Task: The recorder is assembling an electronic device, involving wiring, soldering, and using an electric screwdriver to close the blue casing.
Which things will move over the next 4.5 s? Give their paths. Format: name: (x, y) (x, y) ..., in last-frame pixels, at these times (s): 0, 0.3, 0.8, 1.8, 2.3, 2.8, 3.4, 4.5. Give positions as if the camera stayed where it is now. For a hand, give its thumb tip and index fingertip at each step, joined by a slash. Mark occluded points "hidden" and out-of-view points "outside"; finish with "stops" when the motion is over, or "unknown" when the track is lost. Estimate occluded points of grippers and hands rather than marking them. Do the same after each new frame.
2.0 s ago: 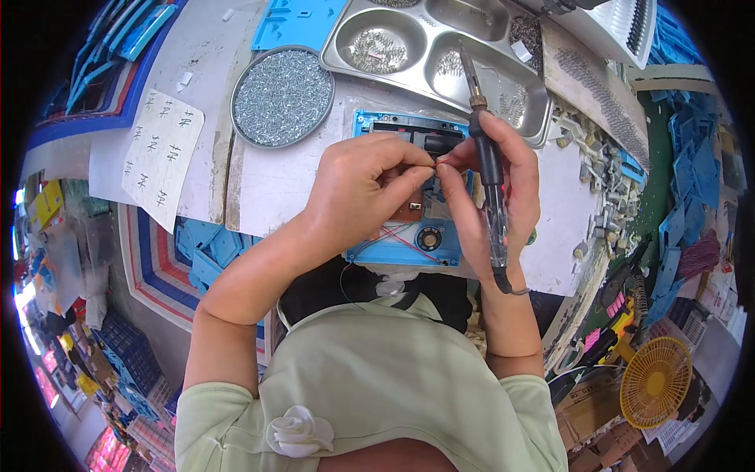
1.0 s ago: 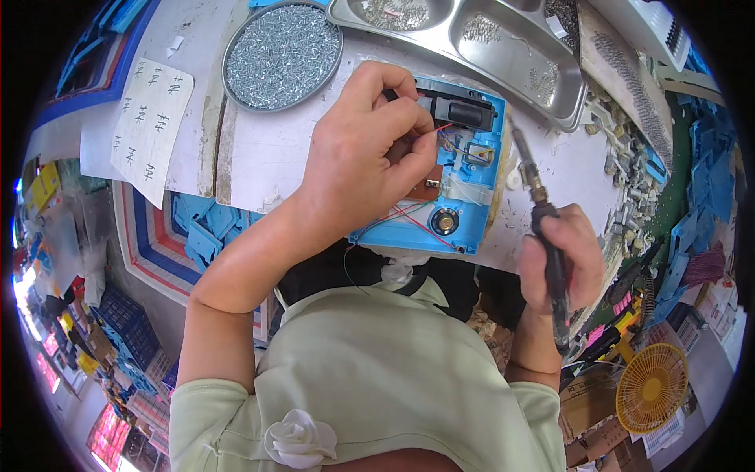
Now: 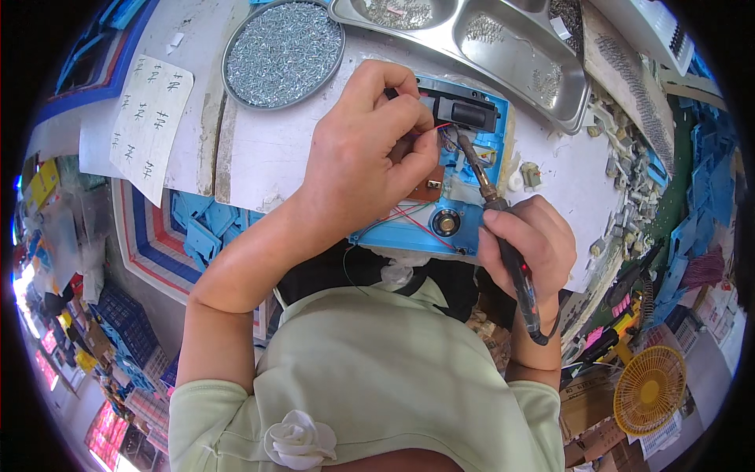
black soldering iron: (500, 221) (507, 225) (513, 217) (518, 207) (528, 227) (574, 238) (579, 241) (523, 274)
left hand: (425, 133)/(421, 127) (426, 132)/(422, 126) (423, 132)/(420, 126) (424, 135)/(420, 127) (425, 133)/(421, 125) (452, 203)/(473, 187) (455, 194)/(465, 183) (429, 202)/(432, 195)
right hand: (481, 219)/(487, 211) (486, 228)/(492, 221) (493, 222)/(508, 203) (495, 213)/(514, 185) (508, 236)/(528, 215) (551, 253)/(577, 231) (554, 243)/(580, 223) (498, 282)/(506, 258)

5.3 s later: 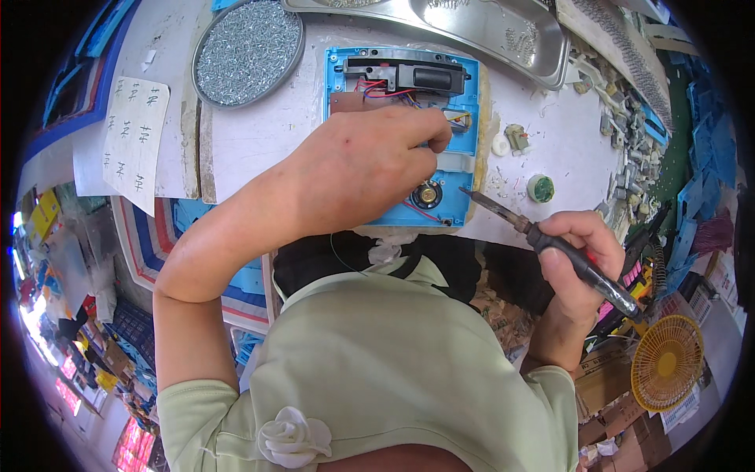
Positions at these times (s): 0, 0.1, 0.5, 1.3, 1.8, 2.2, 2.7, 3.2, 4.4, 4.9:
black soldering iron: (547, 243) (554, 244) (563, 234) (519, 237) (535, 245) (652, 314) (647, 327) (657, 288) stops
left hand: (410, 176)/(411, 169) (408, 177)/(414, 171) (417, 173)/(427, 164) (414, 178)/(416, 170) (417, 177)/(416, 171) (404, 177)/(414, 162) (397, 173)/(409, 159) (371, 149)/(402, 141) (420, 153)/(450, 127) (419, 145)/(451, 122)
right hand: (540, 251)/(547, 219) (546, 256)/(553, 221) (556, 248)/(562, 213) (500, 244)/(506, 213) (518, 248)/(529, 220) (656, 311)/(660, 304) (653, 304)/(655, 302) (499, 212)/(513, 207) (479, 127)/(493, 129) (470, 132)/(485, 133)

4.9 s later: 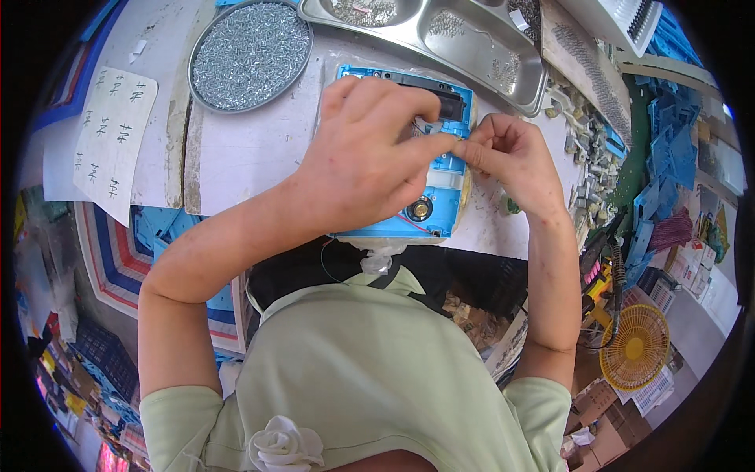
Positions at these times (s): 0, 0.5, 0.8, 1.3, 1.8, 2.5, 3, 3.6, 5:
blue plastic casing cover: hidden hidden hidden hidden (677, 156) (482, 60) (483, 96) (574, 172) (580, 169)
left hand: (412, 164)/(445, 145) (403, 163)/(432, 138) (400, 158)/(420, 131) (388, 177)/(429, 146) (402, 179)/(437, 145) (482, 19)/outside (408, 79)/outside (415, 151)/(426, 138) (433, 139)/(440, 131)
right hand: (454, 152)/(466, 153) (445, 131)/(466, 115) (548, 115)/(564, 92) (640, 149)/(646, 151) (689, 175)/(697, 183) (560, 137)/(575, 76) (564, 166)/(581, 113) (612, 248)/(616, 202) (613, 237)/(610, 194)

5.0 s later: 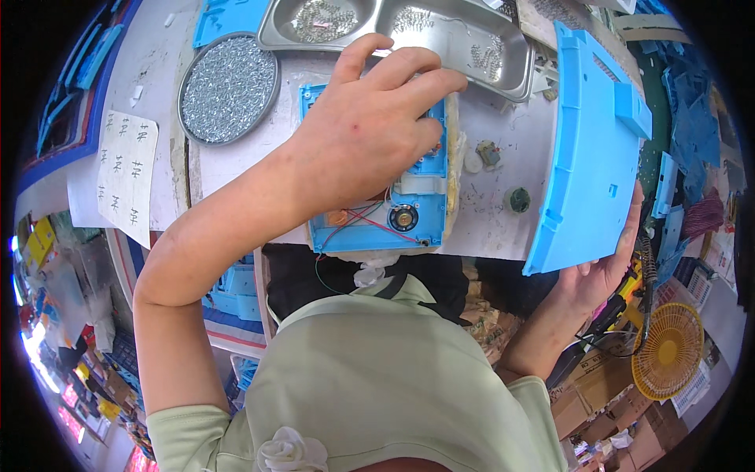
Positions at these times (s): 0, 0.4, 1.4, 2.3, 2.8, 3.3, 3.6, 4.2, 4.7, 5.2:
blue plastic casing cover: (590, 153) (578, 155) (402, 120) (555, 151) (539, 153) (536, 156) (524, 155) (525, 151) (549, 146) (402, 150)
left hand: (413, 142)/(417, 132) (423, 139)/(418, 131) (339, 161)/(295, 48) (388, 122)/(422, 87) (395, 135)/(424, 113) (416, 133)/(418, 127) (418, 134)/(419, 123) (416, 137)/(433, 123) (315, 110)/(332, 41) (350, 178)/(321, 81)
right hand: (633, 230)/(628, 179) (624, 226)/(620, 177) (486, 185)/(508, 124) (594, 220)/(591, 169) (584, 220)/(581, 169) (587, 226)/(583, 172) (585, 221)/(575, 166) (586, 216)/(576, 162) (594, 221)/(583, 170) (472, 206)/(501, 146)

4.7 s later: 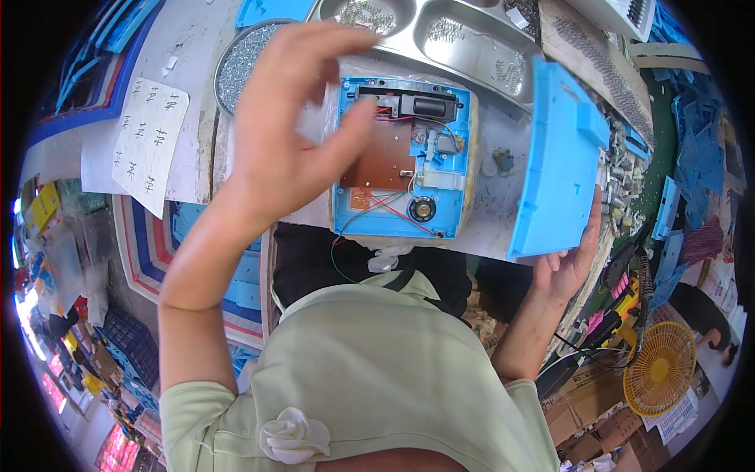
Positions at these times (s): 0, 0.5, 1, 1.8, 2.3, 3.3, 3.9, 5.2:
blue plastic casing cover: (560, 159) (432, 145) (406, 155) stops
left hand: (364, 96)/(390, 38) (381, 165)/(368, 72) (366, 176)/(352, 113) (269, 95)/(264, 78) (264, 85)/(258, 85) (345, 111)/(332, 108) (344, 108)/(333, 106) (339, 118)/(332, 114)
right hand: (597, 231)/(590, 185) (487, 205)/(518, 153) (453, 196)/(457, 154) (469, 209)/(456, 164) (303, 51)/(300, 45) (474, 82)/(470, 72) (291, 44)/(297, 39) (468, 124)/(469, 99)

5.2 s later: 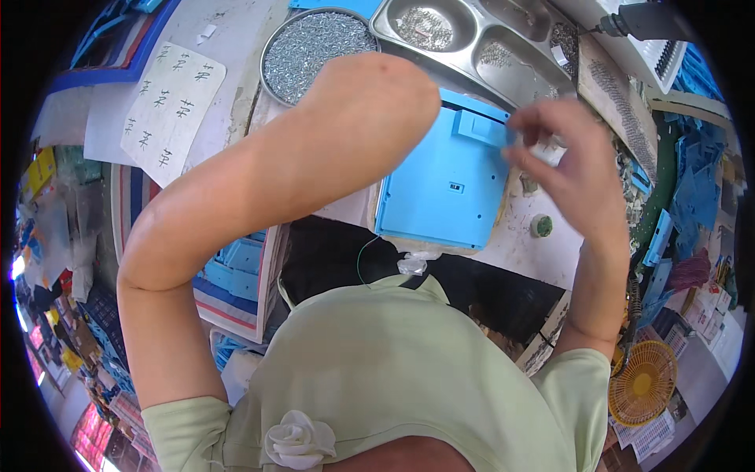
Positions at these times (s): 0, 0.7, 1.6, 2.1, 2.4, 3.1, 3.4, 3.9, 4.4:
grey electric screwdriver: (651, 21) (651, 21) (651, 21) (651, 21) (651, 21) (651, 21) hidden (716, 187) (686, 150)
left hand: (396, 122)/(389, 116) (395, 110)/(377, 109) (308, 70)/(297, 65) (316, 59)/(312, 53) (469, 252)/(474, 252) (444, 195)/(440, 192) (422, 155)/(422, 148) (432, 183)/(433, 171) (432, 186)/(439, 174)
right hand: (513, 150)/(519, 128) (332, 34)/(339, 27) (492, 228)/(498, 220) (502, 209)/(511, 200) (477, 222)/(497, 219) (684, 95)/(691, 72) (564, 18)/outside (580, 155)/(584, 65) (548, 132)/(557, 61)

